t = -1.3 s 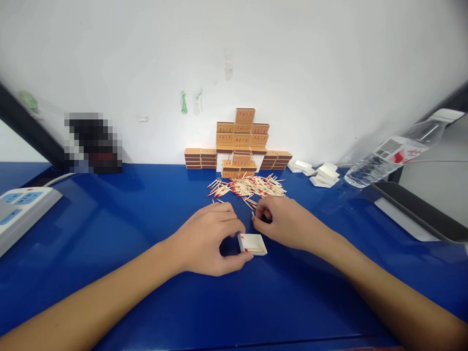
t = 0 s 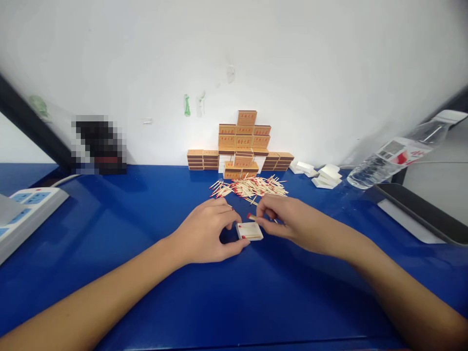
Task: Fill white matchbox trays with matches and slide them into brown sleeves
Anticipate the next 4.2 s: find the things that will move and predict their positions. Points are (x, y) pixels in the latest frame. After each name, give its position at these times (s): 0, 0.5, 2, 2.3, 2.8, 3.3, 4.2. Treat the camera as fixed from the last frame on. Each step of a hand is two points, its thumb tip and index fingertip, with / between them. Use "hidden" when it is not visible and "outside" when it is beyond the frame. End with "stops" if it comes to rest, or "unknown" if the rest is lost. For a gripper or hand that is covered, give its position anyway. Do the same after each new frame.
white matchbox tray: (250, 231) (255, 246) (252, 240) (253, 240) (252, 240) (246, 228) (247, 226)
small bunch of red-tipped matches: hidden hidden (251, 204) (251, 204) (248, 204) (246, 225) (247, 226)
left hand: (248, 243)/(238, 233) (249, 258)/(246, 243) (248, 253)/(243, 239) (248, 252)/(243, 239) (249, 252)/(242, 239) (243, 239)/(235, 230) (245, 236)/(239, 226)
right hand: (254, 221)/(261, 224) (246, 210)/(251, 214) (260, 198)/(267, 205) (250, 199)/(260, 204) (252, 203)/(257, 209) (261, 222)/(260, 228) (258, 224)/(264, 228)

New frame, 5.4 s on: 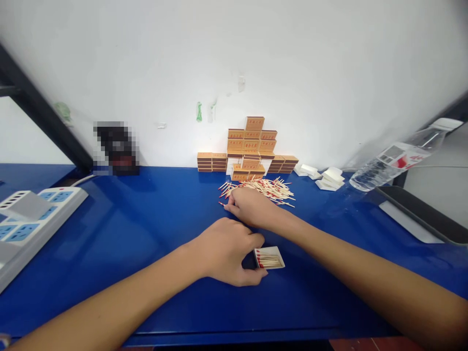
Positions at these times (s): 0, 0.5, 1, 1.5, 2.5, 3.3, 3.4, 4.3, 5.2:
white matchbox tray: (269, 257) (251, 227) (253, 227) (252, 216) (255, 221) (256, 220) (256, 219) (254, 221) (259, 222)
red-tipped match: (223, 205) (257, 220) (253, 225) hidden hidden hidden hidden hidden hidden
red-tipped match: (280, 217) (280, 217) (280, 217) (280, 217) (257, 219) hidden hidden hidden hidden
small bunch of red-tipped matches: hidden hidden hidden hidden hidden (286, 201) (284, 200) (283, 204) (259, 222)
left hand: (262, 272)/(250, 256) (246, 238)/(241, 226) (248, 237)/(243, 226) (248, 225)/(244, 215) (249, 229)/(245, 218) (251, 228)/(246, 218) (251, 227)/(246, 217) (250, 228)/(246, 218) (255, 232)/(255, 211)
right hand: (226, 206)/(232, 210) (263, 219)/(268, 223) (259, 226)/(259, 228) (273, 204)/(292, 212) (266, 219)/(266, 221) (290, 197)/(291, 199) (290, 201)/(289, 201) (284, 203)/(291, 209) (267, 223)/(273, 230)

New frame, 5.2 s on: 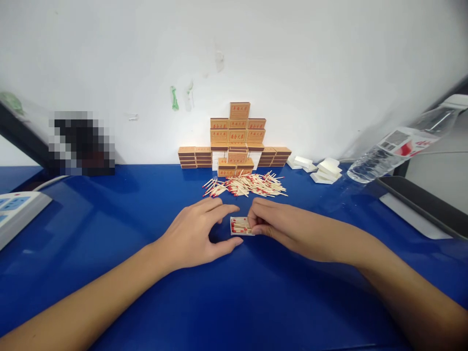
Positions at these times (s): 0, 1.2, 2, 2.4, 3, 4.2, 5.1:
left hand: (239, 237)/(240, 213) (235, 221)/(235, 224) (245, 242)/(239, 218) (242, 236)/(238, 221) (242, 236)/(239, 222) (241, 236)/(238, 222) (237, 229)/(233, 218)
right hand: (250, 227)/(259, 234) (256, 221)/(266, 231) (256, 220)/(254, 229) (248, 223)/(249, 227) (247, 194)/(253, 196) (244, 196)/(248, 199) (252, 196)/(254, 201)

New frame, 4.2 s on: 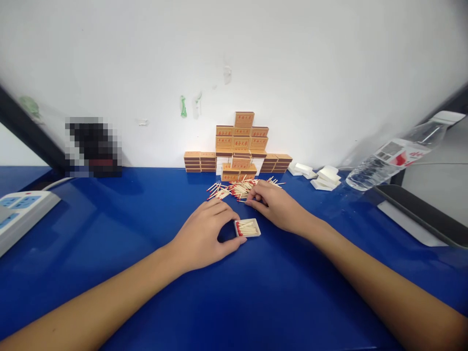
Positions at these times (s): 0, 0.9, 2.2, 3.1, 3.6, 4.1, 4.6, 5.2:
small bunch of red-tipped matches: (244, 200) (248, 202) (244, 227) hidden hidden hidden hidden hidden
red-tipped match: hidden hidden hidden hidden (271, 202) (268, 205) (247, 224) hidden
left hand: (245, 238)/(243, 226) (242, 232)/(238, 221) (245, 237)/(240, 226) (246, 236)/(242, 222) (244, 237)/(242, 224) (243, 236)/(240, 223) (245, 238)/(240, 225) (232, 223)/(230, 227)
right hand: (248, 200)/(251, 204) (255, 200)/(258, 205) (244, 226)/(247, 230) (274, 195)/(276, 194) (272, 200)/(280, 204) (271, 200)/(276, 206) (251, 224)/(253, 225) (257, 222)/(264, 227)

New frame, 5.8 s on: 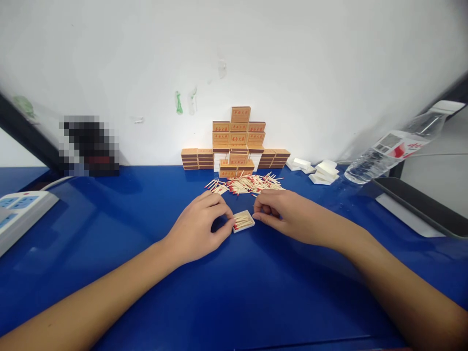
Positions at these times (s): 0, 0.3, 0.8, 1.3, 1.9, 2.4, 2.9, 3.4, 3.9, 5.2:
red-tipped match: hidden hidden (273, 201) (266, 200) (243, 220) hidden hidden hidden hidden hidden
red-tipped match: hidden hidden (258, 199) (258, 199) (258, 199) (258, 199) (258, 199) (254, 197) (245, 209) (239, 220)
left hand: (231, 220)/(234, 222) (233, 223)/(235, 225) (243, 230)/(239, 216) (240, 233)/(238, 220) (242, 234)/(240, 223) (242, 237)/(241, 223) (242, 232)/(241, 218) stops
right hand: (256, 215)/(263, 220) (255, 214)/(259, 216) (275, 190)/(273, 192) (270, 200)/(277, 205) (252, 219)/(254, 222) (248, 215)/(246, 220) (274, 200)/(277, 204) (256, 198)/(263, 201) (251, 206)/(254, 212) (243, 218)/(243, 222)

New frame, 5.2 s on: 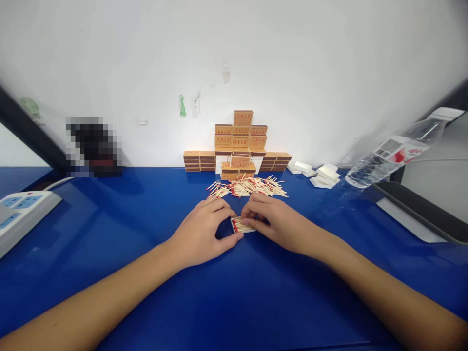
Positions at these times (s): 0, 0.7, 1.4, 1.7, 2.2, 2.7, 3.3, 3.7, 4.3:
small bunch of red-tipped matches: hidden hidden hidden hidden hidden (280, 194) (284, 198) (270, 196) (246, 220)
right hand: (245, 220)/(245, 224) (244, 190)/(241, 193) (251, 205)/(247, 206) (280, 184)/(280, 187) (286, 193)/(283, 189) (280, 195)/(286, 197) (279, 197)/(290, 198) (267, 202)/(274, 205) (249, 223)/(251, 223)

